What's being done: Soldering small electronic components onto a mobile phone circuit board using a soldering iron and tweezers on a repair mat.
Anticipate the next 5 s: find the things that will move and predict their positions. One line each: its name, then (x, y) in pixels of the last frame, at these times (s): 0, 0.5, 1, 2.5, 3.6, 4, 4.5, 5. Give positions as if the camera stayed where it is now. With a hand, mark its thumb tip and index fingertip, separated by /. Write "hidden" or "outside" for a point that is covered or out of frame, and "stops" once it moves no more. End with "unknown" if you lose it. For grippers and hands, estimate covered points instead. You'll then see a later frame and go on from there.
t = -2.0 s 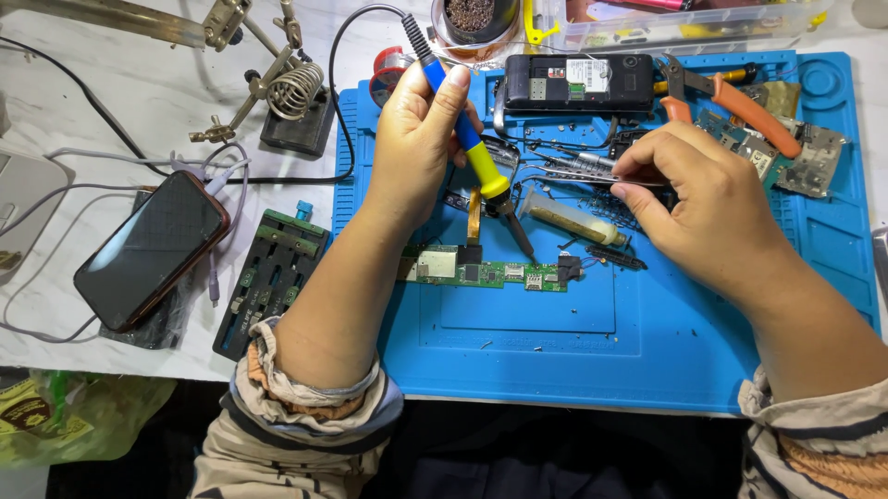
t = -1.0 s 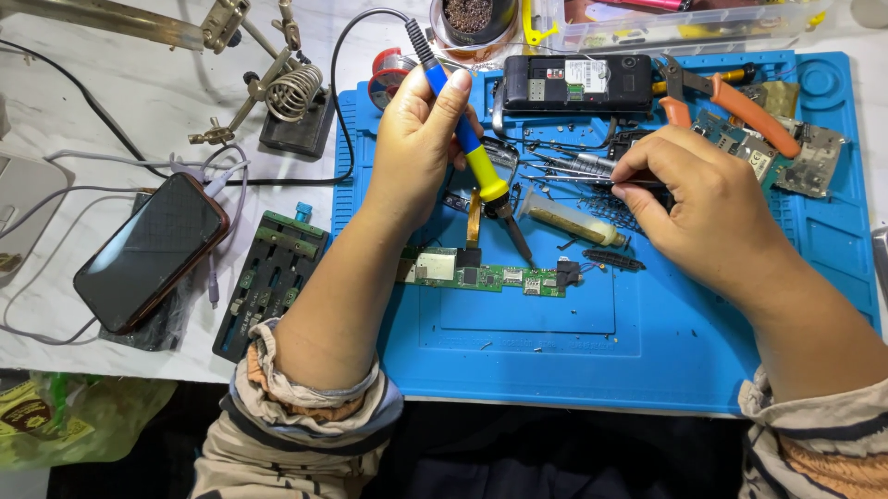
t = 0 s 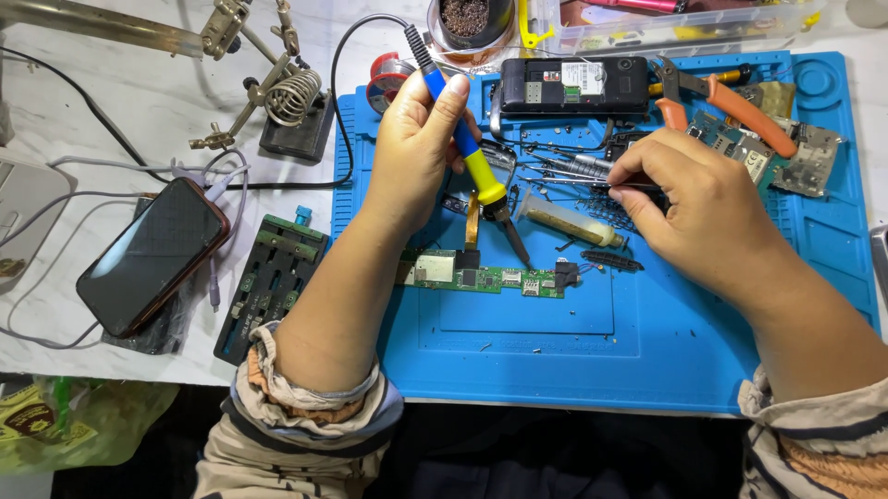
blue and yellow soldering iron: (472, 154) (472, 154) (471, 153) (477, 184) (468, 154) stops
curved metal tweezers: (584, 180) (590, 182) (588, 182) (625, 241) (584, 265) stops
left hand: (461, 84)/(467, 97) (462, 83)/(466, 101) (459, 82)/(464, 93) (471, 123)/(463, 149) (460, 81)/(461, 103) (457, 84)/(463, 96) (461, 82)/(464, 100) (462, 83)/(460, 107)
right hand: (628, 190)/(618, 187) (627, 191)/(617, 187) (628, 190)/(618, 187) (653, 191)/(646, 204) (564, 276)/(567, 265) stops

